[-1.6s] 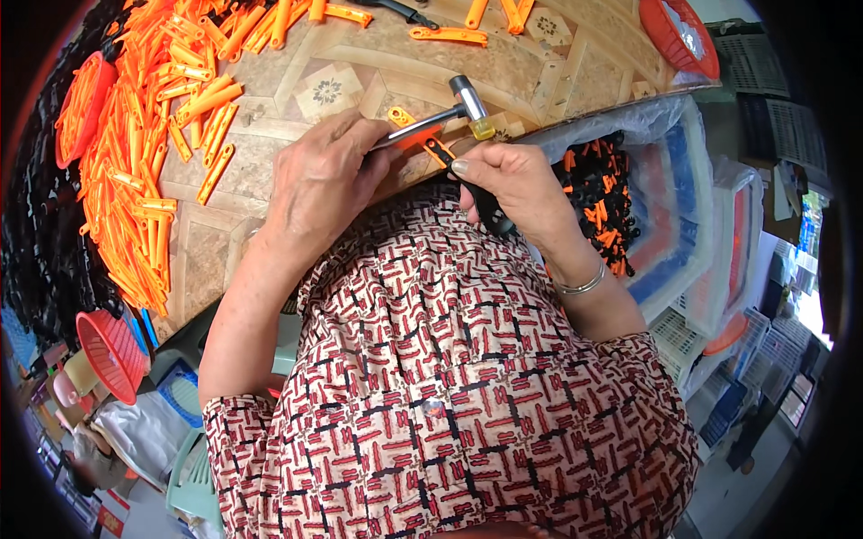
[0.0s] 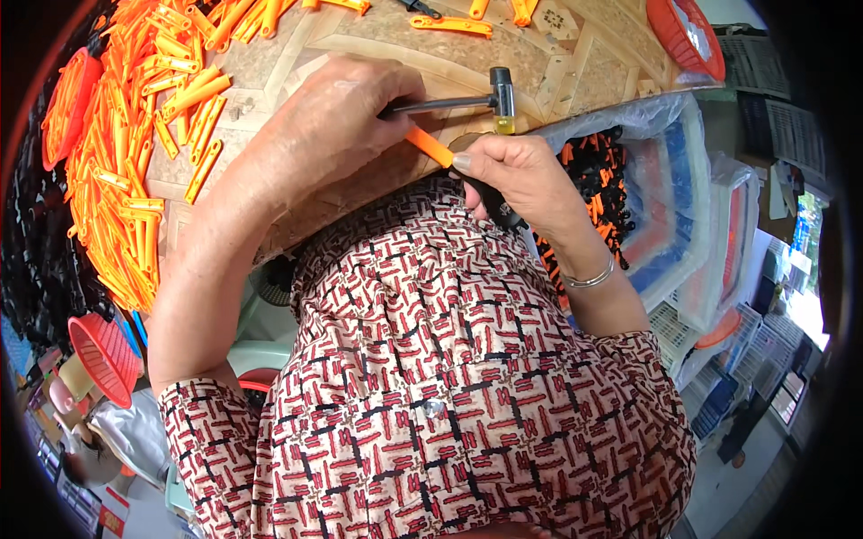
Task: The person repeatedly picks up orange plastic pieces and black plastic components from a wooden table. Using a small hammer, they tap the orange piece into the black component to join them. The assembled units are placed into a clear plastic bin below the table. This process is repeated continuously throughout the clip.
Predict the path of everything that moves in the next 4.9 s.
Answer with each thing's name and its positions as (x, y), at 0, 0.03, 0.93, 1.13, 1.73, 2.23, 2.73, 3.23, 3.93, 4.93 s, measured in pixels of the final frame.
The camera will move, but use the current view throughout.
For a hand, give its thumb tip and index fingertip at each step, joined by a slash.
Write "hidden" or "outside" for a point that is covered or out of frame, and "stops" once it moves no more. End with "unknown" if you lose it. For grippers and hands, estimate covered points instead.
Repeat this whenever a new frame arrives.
small hammer: (465, 102) (465, 104) (381, 143) (350, 133) (363, 142) (185, 103) (346, 34) outside (333, 32) outside
black pasta server head: (494, 203) (493, 204) (473, 205) (471, 204) (477, 206) (613, 157) hidden hidden hidden hidden
orange handle half: (427, 147) (427, 147) (400, 136) (408, 142) (416, 153) (561, 163) hidden hidden hidden hidden
orange handle cover: (429, 144) (428, 144) (401, 133) (409, 140) (418, 151) (561, 161) hidden hidden hidden hidden
left hand: (405, 116)/(411, 94) (404, 117)/(411, 96) (316, 207)/(332, 162) (315, 203)/(306, 159) (316, 195)/(310, 154) (198, 148)/(191, 126) (305, 74)/(313, 23) (249, 39)/outside (283, 76)/(271, 25) (249, 18)/outside
right hand: (456, 158)/(460, 183) (455, 156)/(461, 182) (437, 159)/(443, 183) (436, 159)/(441, 183) (445, 167)/(444, 181) (621, 144)/(622, 134) outside unknown

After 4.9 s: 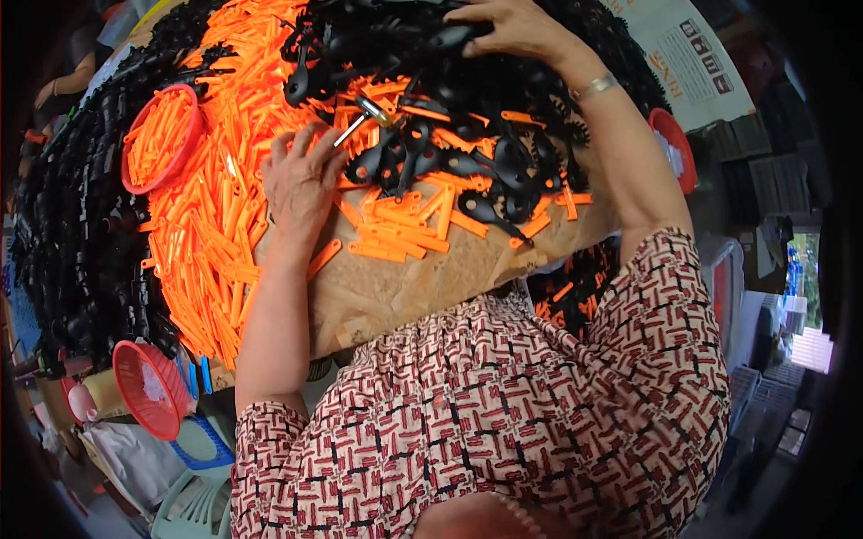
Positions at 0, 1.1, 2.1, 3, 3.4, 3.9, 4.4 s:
small hammer: (356, 125) (304, 152) (433, 242) (302, 192) (414, 206) (431, 221) (485, 252)
black pasta server head: hidden hidden hidden hidden (514, 292) (497, 317) (493, 320)
orange handle half: hidden hidden (483, 71) (467, 177) (458, 231) (455, 277) (459, 284)
orange handle cover: hidden hidden hidden (412, 228) (412, 228) (441, 265) (458, 282)
bunch of black utensil heads: (431, 47) (476, 116) (461, 153) stops
left hand: (343, 156)/(339, 130) (311, 186)/(309, 166) (401, 255)/(414, 233) (323, 224)/(318, 202) (394, 233)/(395, 212) (420, 259)/(414, 262) (451, 268)/(452, 257)
right hand: (472, 54)/(451, 20) (482, 121)/(486, 121) (489, 71)/(479, 66) (529, 55)/(513, 55) (490, 269)/(472, 241) (479, 293)/(468, 280) (471, 296)/(463, 285)

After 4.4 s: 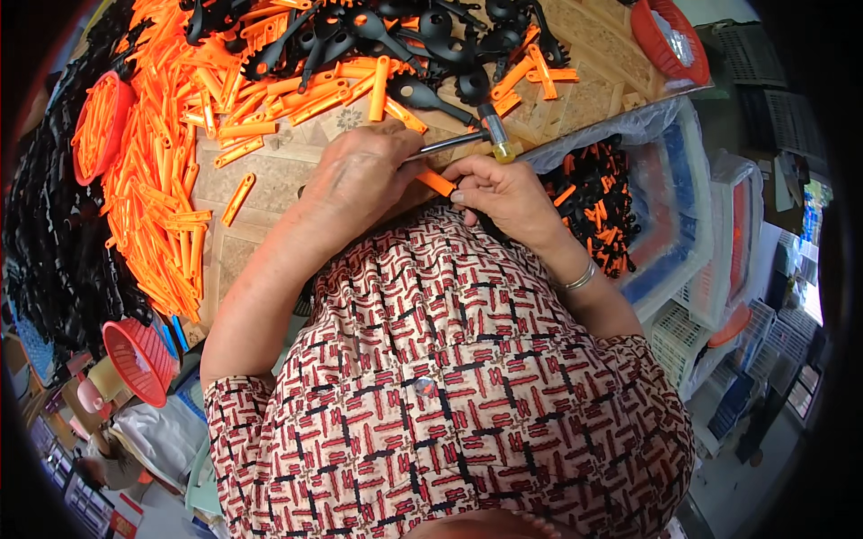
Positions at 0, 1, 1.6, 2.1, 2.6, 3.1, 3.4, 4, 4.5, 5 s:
small hammer: (458, 140) (380, 107) (407, 191) (278, 133) (400, 112) (283, 120) (297, 147) (329, 152) (292, 174) (316, 185)
black pasta server head: (485, 221) (481, 227) (475, 234) (560, 235) hidden hidden hidden hidden hidden hidden
orange handle half: (434, 182) (425, 170) (414, 163) (494, 199) hidden hidden hidden hidden hidden hidden
orange handle cover: (434, 179) (426, 167) (414, 160) (495, 195) hidden hidden hidden hidden hidden hidden
black pasta server head: (427, 98) (427, 98) (427, 98) (427, 98) (399, 101) (426, 45) (435, 71) (372, 198) (372, 205) (373, 220)
orange handle half: (405, 116) (405, 116) (405, 116) (405, 116) (387, 134) (293, 150) (297, 181) (318, 180) (275, 205) (279, 214)
left hand: (417, 165)/(417, 151) (358, 175)/(356, 140) (350, 224)/(370, 191) (276, 188)/(260, 155) (377, 150)/(372, 133) (296, 163)/(294, 163) (299, 186)/(297, 183) (340, 189)/(339, 195) (294, 212)/(290, 205) (307, 223)/(299, 205)
right hand: (454, 194)/(445, 181) (451, 189)/(454, 187) (446, 194)/(456, 190) (527, 209)/(525, 201) (439, 120)/(458, 107) (437, 76)/(439, 82) (432, 102)/(428, 101) (375, 177)/(366, 161) (362, 187)/(350, 190) (355, 210)/(348, 211)

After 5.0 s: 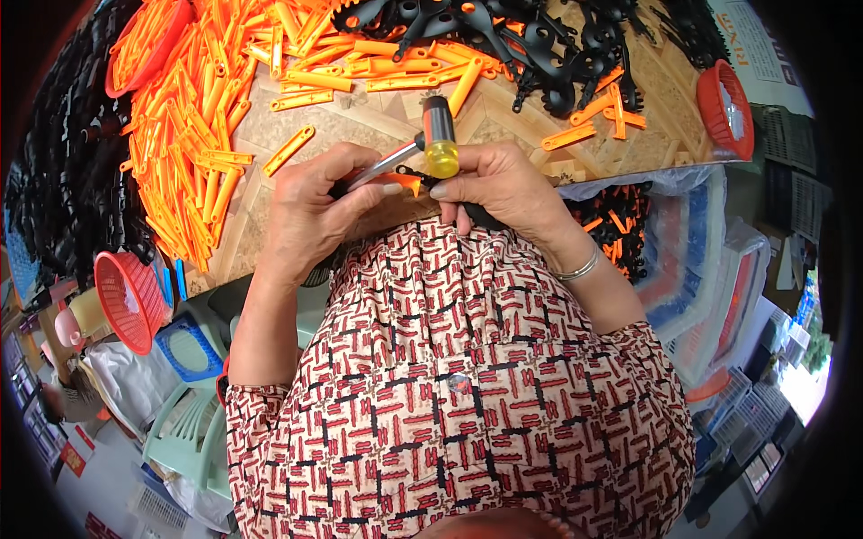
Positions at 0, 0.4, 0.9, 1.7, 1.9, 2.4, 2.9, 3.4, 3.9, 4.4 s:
small hammer: (402, 154) (426, 163) (430, 159) (330, 105) (325, 106) (274, 110) (343, 84) (457, 110) (457, 117) (390, 129)
black pasta server head: (472, 209) (471, 212) (435, 200) (493, 187) (516, 212) (511, 219) (514, 227) (520, 237) (527, 241) (515, 249)
orange handle half: (398, 182) (409, 188) (412, 196) (440, 164) (473, 169) (459, 154) (460, 160) (463, 176) (465, 177) (459, 166)
orange handle cover: (289, 150) (289, 150) (289, 150) (269, 166) (265, 169) (256, 177) (410, 164) (460, 173) (461, 174) (451, 162)
left hand: (383, 190)/(379, 170) (394, 193)/(389, 173) (401, 193)/(381, 187) (314, 137)/(301, 120) (300, 136)/(290, 123) (269, 147)/(260, 138) (370, 145)/(369, 137) (434, 155)/(438, 147) (427, 155)/(431, 144) (359, 183)/(360, 130)
right hand: (434, 189)/(424, 187) (433, 195)/(423, 195) (437, 205)/(440, 198) (497, 187)/(506, 174) (508, 207)/(521, 204) (481, 196)/(490, 215) (480, 202)/(486, 220) (478, 201)/(475, 219) (475, 196)/(473, 217) (465, 194)/(464, 216)

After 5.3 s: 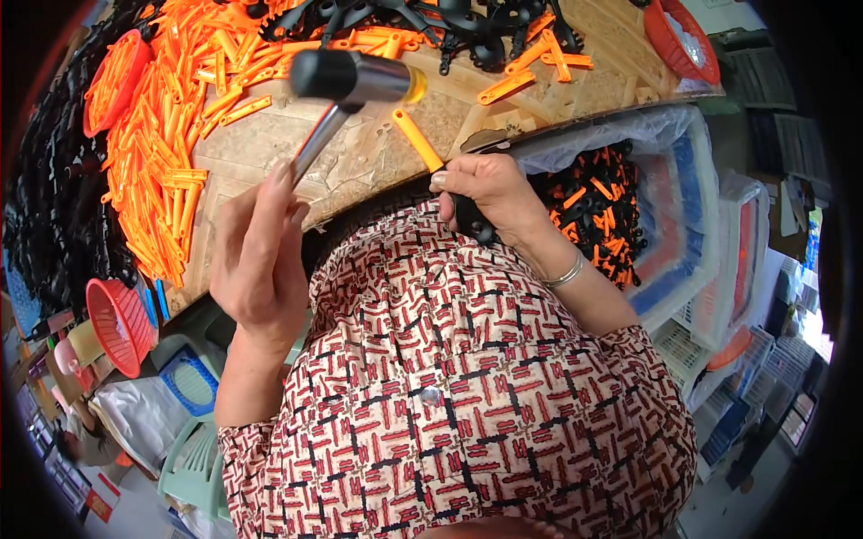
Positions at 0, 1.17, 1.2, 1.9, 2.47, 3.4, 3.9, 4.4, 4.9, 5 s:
small hammer: (330, 121) (364, 103) (369, 99) (265, 105) (314, 106) (343, 105) (373, 123) (336, 128) (386, 117) (370, 109)
orange handle half: hidden (375, 138) (374, 134) (328, 135) (340, 150) (350, 156) (368, 169) (348, 169) (372, 160) (368, 164)
black utensil head: hidden hidden hidden hidden (367, 121) (382, 151) (400, 168) (385, 160) (400, 161) (391, 166)
left hand: (292, 202)/(288, 162) (361, 155)/(352, 132) (374, 155)/(366, 128) (310, 142)/(312, 141) (322, 166)/(313, 148) (334, 165)/(323, 165) (347, 177)/(334, 176) (325, 186)/(323, 170) (341, 175)/(330, 171) (344, 171)/(326, 171)
right hand: (436, 177)/(438, 196) (430, 128)/(423, 118) (416, 134)/(410, 124) (385, 17)/(358, 13) (378, 126)/(392, 127) (405, 150)/(411, 146) (407, 175)/(412, 169) (397, 167)/(405, 179) (398, 170)/(408, 170) (399, 174)/(412, 171)

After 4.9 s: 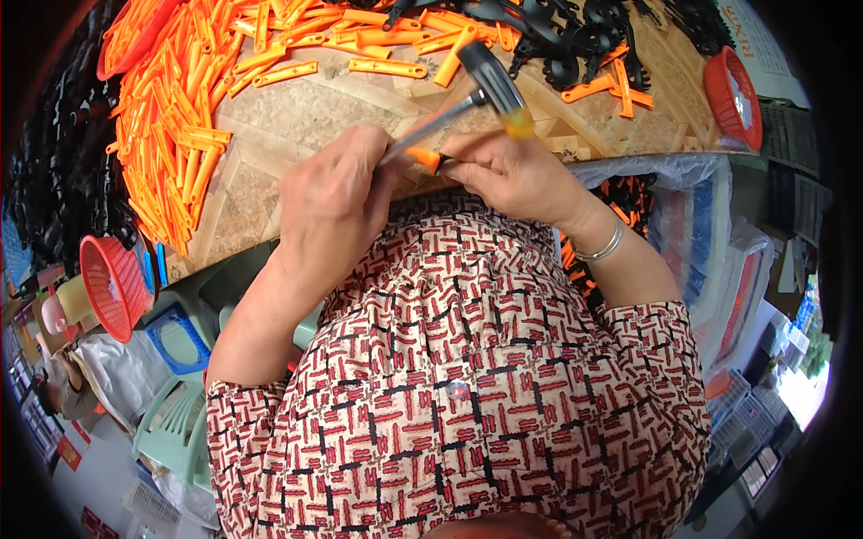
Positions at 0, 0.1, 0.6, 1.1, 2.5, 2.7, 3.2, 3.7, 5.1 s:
small hammer: (448, 116) (431, 103) (492, 132) (466, 79) (479, 142) (497, 156) (507, 175) (512, 158) (494, 178)
orange handle half: (422, 158) (416, 162) (459, 185) (456, 164) (440, 169) (451, 174) (452, 183) stops
black utensil head: (449, 163) (440, 167) (520, 231) (507, 208) (499, 215) (497, 214) (487, 223) (466, 205) (506, 213)
left hand: (386, 168)/(376, 163) (389, 164)/(370, 162) (443, 183)/(437, 159) (437, 144)/(426, 117) (425, 173)/(419, 150) (436, 173)/(432, 152) (443, 180)/(442, 161) (437, 175)/(433, 167) (419, 184)/(422, 162)
right hand: (446, 173)/(455, 173) (447, 178)/(461, 177) (498, 203)/(479, 216) (498, 176)/(475, 187) (484, 187)/(473, 206) (482, 185)/(473, 203) (470, 198)/(461, 214) (466, 202)/(465, 216) (502, 182)/(487, 197)

